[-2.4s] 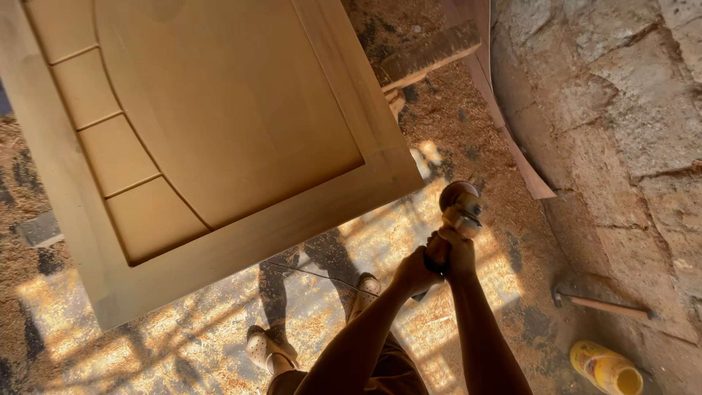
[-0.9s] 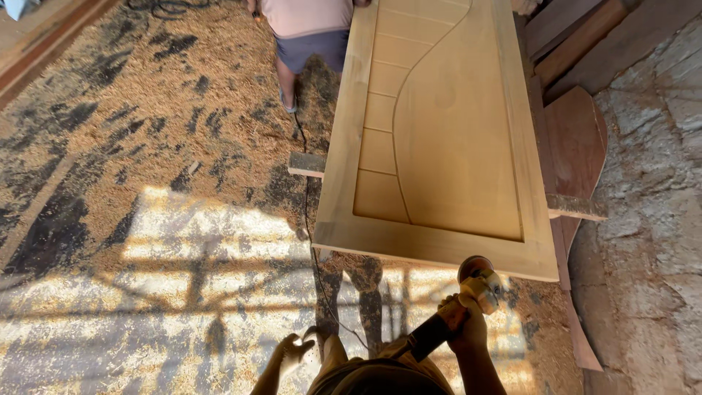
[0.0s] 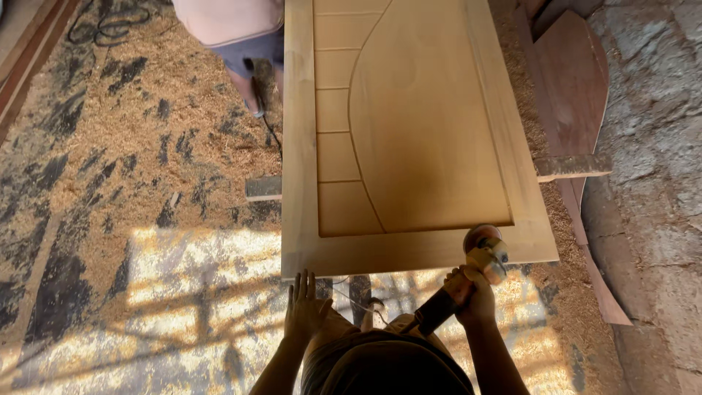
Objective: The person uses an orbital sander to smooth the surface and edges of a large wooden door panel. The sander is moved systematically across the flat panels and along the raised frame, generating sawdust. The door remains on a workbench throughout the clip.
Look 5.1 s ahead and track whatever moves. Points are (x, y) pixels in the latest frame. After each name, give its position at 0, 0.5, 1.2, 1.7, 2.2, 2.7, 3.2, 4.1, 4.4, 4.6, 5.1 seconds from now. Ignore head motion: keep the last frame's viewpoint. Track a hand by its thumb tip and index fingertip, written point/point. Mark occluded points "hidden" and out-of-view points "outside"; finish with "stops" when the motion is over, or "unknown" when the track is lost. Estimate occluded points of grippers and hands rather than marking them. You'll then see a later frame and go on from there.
corded yellow and black disc sander: (463, 283) (506, 325) (488, 347) (481, 365) (473, 341) (453, 271) (343, 240) (349, 261) (316, 241) (285, 222) (274, 171)
left hand: (331, 299)/(308, 272) (337, 269)/(321, 239) (330, 258)/(321, 228) (328, 250)/(321, 219) (325, 255)/(316, 225) (292, 280)/(270, 259) (321, 274)/(330, 261) (319, 311)/(320, 288) (294, 288)/(297, 264) (248, 271)/(258, 254) (134, 169)/(136, 171)
right hand: (467, 273)/(465, 268) (518, 315)/(508, 306) (501, 340)/(494, 332) (495, 361)/(489, 354) (486, 332)/(478, 325) (456, 257)/(447, 253) (346, 231)/(342, 231) (350, 256)/(345, 252) (311, 237)/(309, 235) (280, 211)/(280, 210) (277, 163)/(285, 159)

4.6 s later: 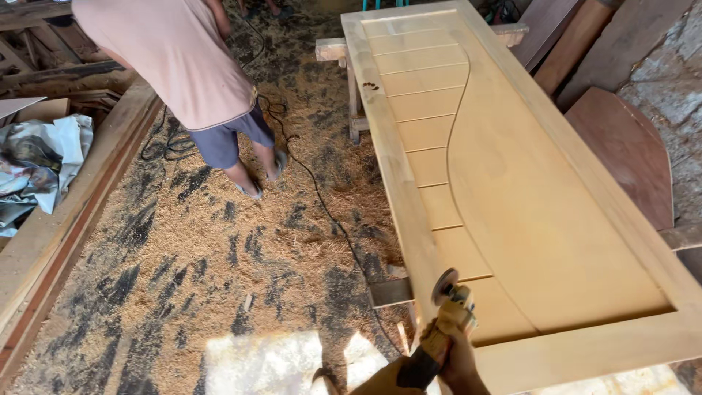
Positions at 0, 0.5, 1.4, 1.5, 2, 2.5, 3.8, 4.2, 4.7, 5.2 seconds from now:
corded yellow and black disc sander: (441, 331) (441, 282) (380, 136) (371, 126) (335, 63) (330, 19) outside outside outside outside
left hand: outside/(407, 370) (261, 286)/(262, 287) (275, 126)/(270, 130) (274, 112)/(269, 117) (269, 36)/(269, 39) (286, 14)/(285, 21) outside outside outside outside/(432, 3)
right hand: (442, 322)/(436, 320) (448, 274)/(448, 267) (381, 130)/(386, 130) (374, 119)/(379, 119) (337, 57)/(340, 61) (332, 13)/(336, 18) outside outside outside outside

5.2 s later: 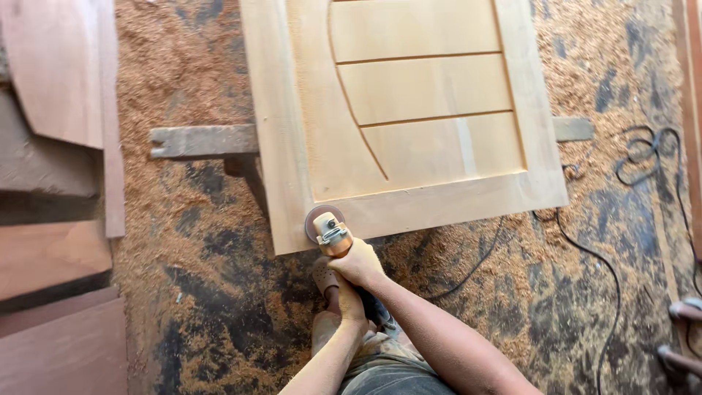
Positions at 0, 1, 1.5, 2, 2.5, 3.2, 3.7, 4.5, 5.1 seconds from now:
corded yellow and black disc sander: (344, 255) (543, 215) (486, 210) (406, 216) (338, 233) (438, 224) (521, 211) (500, 228) (424, 236)
left hand: (333, 273)/(360, 264) (530, 219)/(540, 245) (472, 221)/(491, 242) (393, 231)/(417, 242) (327, 249)/(355, 244) (423, 238)/(447, 248) (505, 220)/(523, 240) (486, 240)/(501, 265) (410, 248)/(430, 261)
right hand: (329, 264)/(339, 250) (530, 214)/(532, 215) (475, 214)/(481, 217) (393, 222)/(402, 222) (326, 241)/(335, 228) (429, 227)/(439, 225) (511, 214)/(515, 217) (487, 233)/(490, 234) (407, 241)/(414, 244)

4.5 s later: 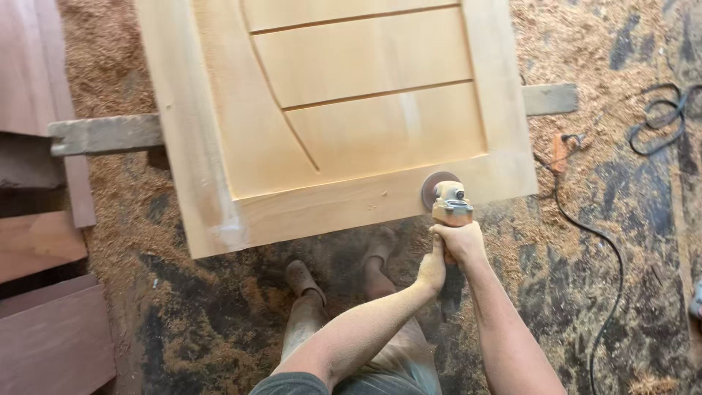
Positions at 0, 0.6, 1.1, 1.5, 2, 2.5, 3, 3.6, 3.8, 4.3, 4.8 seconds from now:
corded yellow and black disc sander: (453, 222) (361, 233) (285, 244) (295, 241) (429, 222) (506, 217) (478, 214) (501, 204) (462, 205) (495, 217) (454, 203)
left hand: (436, 235)/(457, 260) (345, 247)/(374, 258) (273, 258)/(310, 255) (288, 259)/(322, 255) (413, 233)/(442, 244) (488, 221)/(502, 249) (462, 229)/(485, 240) (481, 210)/(501, 237) (446, 220)/(467, 229) (486, 226)/(507, 242) (438, 220)/(457, 229)
right hand: (434, 228)/(440, 229) (338, 241)/(349, 244) (262, 257)/(277, 248) (277, 251)/(294, 234) (415, 229)/(425, 228) (488, 216)/(493, 217) (468, 221)/(475, 218) (483, 201)/(490, 202) (450, 212)/(461, 210) (486, 222)/(493, 221) (447, 213)/(456, 210)

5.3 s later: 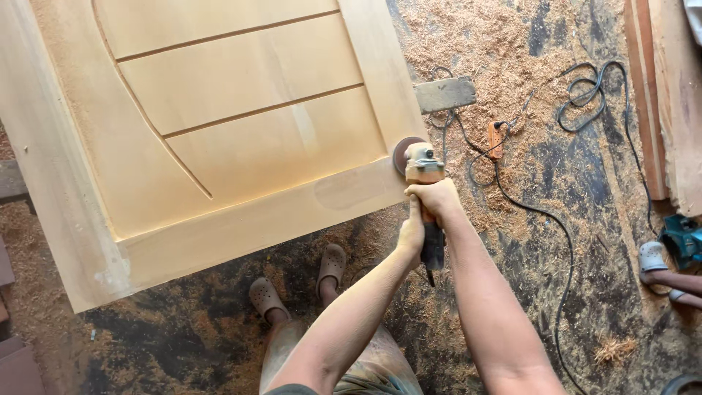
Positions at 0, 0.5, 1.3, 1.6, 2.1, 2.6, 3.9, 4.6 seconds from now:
corded yellow and black disc sander: (426, 191) (418, 175) (437, 198) (385, 210) (405, 201) (312, 227) (247, 241) (165, 295)
left hand: (407, 199)/(432, 223) (404, 180)/(433, 202) (420, 203)/(443, 231) (372, 226)/(402, 228) (388, 208)/(418, 225) (304, 246)/(340, 231) (232, 261)/(273, 250) (168, 314)/(210, 292)
right hand: (405, 192)/(412, 189) (402, 177)/(411, 173) (416, 198)/(422, 195) (375, 219)/(386, 213) (387, 204)/(395, 201) (298, 242)/(313, 226) (220, 256)/(238, 248) (129, 318)/(154, 291)

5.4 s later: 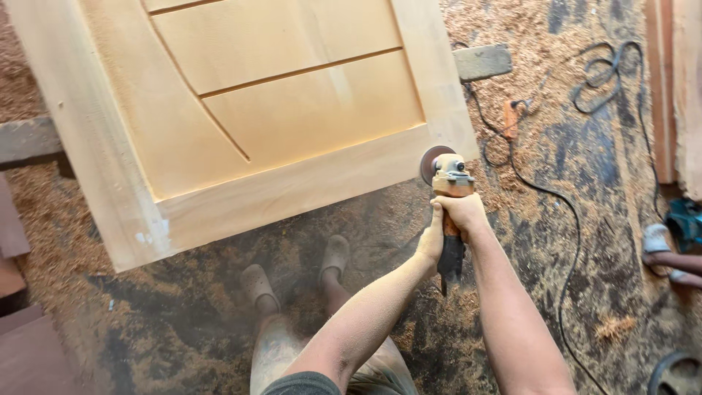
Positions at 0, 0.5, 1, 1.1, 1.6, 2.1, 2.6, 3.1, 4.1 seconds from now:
corded yellow and black disc sander: (453, 202) (353, 212) (273, 241) (260, 246) (173, 275) (189, 265) (217, 259) (184, 261) (194, 270)
left hand: (434, 206)/(455, 229) (336, 226)/(372, 237) (258, 256)/(299, 259) (245, 259)/(290, 263) (158, 298)/(207, 278) (169, 286)/(224, 274) (199, 276)/(246, 272) (163, 283)/(214, 270) (190, 282)/(240, 279)
right hand: (435, 201)/(438, 198) (333, 221)/(342, 218) (250, 253)/(263, 249) (233, 260)/(247, 255) (146, 296)/(168, 279) (165, 283)/(188, 270) (190, 271)/(209, 264) (160, 277)/(179, 268) (170, 289)/(191, 275)

